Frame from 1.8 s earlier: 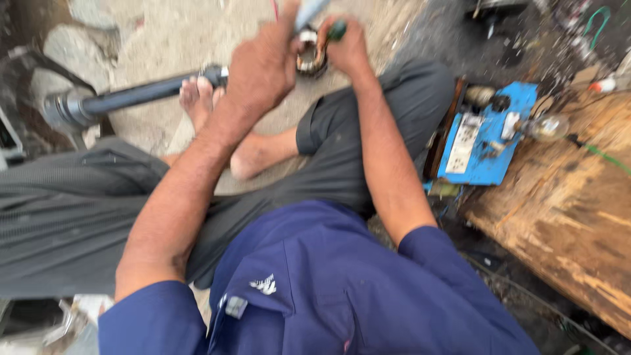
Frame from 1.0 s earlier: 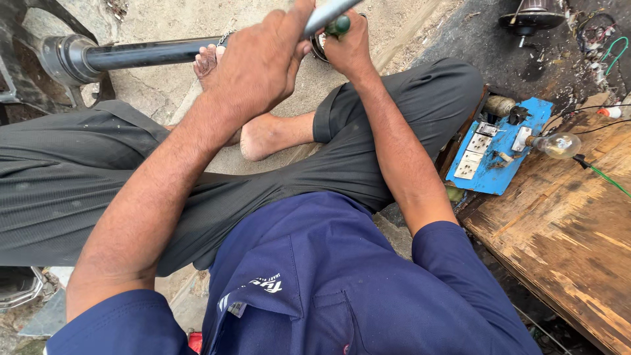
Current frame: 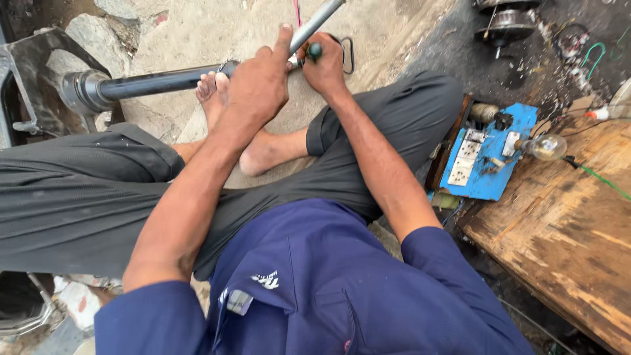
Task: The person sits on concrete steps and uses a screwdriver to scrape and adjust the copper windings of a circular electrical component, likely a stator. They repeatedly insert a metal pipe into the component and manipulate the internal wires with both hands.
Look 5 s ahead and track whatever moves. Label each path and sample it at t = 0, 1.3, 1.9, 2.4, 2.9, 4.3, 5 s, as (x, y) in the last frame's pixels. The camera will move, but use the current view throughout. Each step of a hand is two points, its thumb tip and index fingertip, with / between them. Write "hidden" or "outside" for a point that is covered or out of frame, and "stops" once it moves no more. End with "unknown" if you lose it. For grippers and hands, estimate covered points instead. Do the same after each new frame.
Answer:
grey metal pipe: (314, 24) outside outside outside outside (327, 21) (352, 27)
green-handled screwdriver: (313, 52) (354, 21) (346, 23) (343, 17) (341, 11) (356, 53) (358, 50)
left hand: (293, 61)/(298, 17) outside outside (332, 26)/outside (332, 18)/outside (332, 32)/(326, 21) (338, 54)/(341, 19)
right hand: (308, 48)/(308, 43) (335, 23)/(336, 16) (326, 21)/(325, 24) (325, 29)/(324, 33) (328, 21)/(326, 19) (338, 61)/(339, 57) (342, 57)/(344, 55)

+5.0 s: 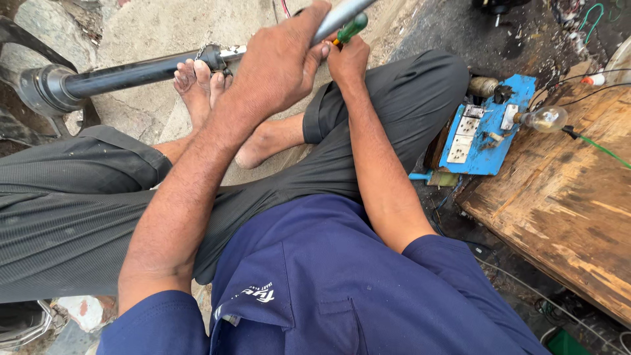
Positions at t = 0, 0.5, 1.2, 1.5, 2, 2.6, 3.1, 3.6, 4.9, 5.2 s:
grey metal pipe: (338, 18) (347, 11) outside outside outside outside outside outside hidden hidden
green-handled screwdriver: (345, 35) (344, 29) (350, 15) (357, 4) (343, 10) outside (328, 8) (330, 0) outside (346, 0)
left hand: (325, 47)/(326, 10) (329, 40)/(328, 1) outside outside outside outside outside outside (349, 0)/outside (332, 6)/outside
right hand: (329, 42)/(331, 40) (330, 37)/(329, 41) (333, 17)/(333, 13) (336, 5)/outside (330, 12)/(327, 3) (325, 8)/(322, 2) (323, 14)/(315, 13) (317, 17)/(320, 11) (332, 15)/(328, 11) (334, 17)/(334, 12)

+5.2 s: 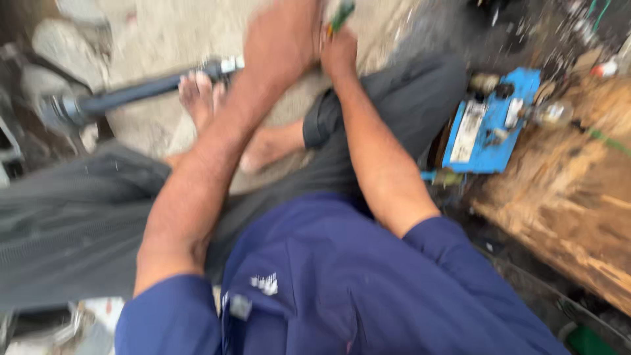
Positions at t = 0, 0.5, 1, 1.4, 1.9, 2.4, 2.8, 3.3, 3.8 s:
grey metal pipe: hidden (377, 27) (443, 42) (424, 32) stops
green-handled screwdriver: (336, 22) (417, 24) (460, 40) (481, 22) outside stops
copper-wound stator in black housing: (297, 54) (297, 54) (297, 54) (297, 54) (297, 54) (274, 59) (260, 76) (251, 58) (249, 55)
left hand: (318, 33)/(312, 4) (353, 52)/(358, 24) (410, 54)/(432, 39) (352, 27)/(364, 8) (39, 158)/(37, 153) (135, 226)/(134, 220) (158, 220)/(157, 212) (170, 237)/(171, 231) (192, 216)/(165, 188)
right hand: (326, 38)/(326, 33) (388, 42)/(397, 29) (454, 48)/(454, 43) (391, 30)/(409, 8) (316, 52)/(316, 28) (292, 85)/(289, 37) (277, 107)/(279, 60) (268, 89)/(264, 22) (262, 85)/(266, 13)

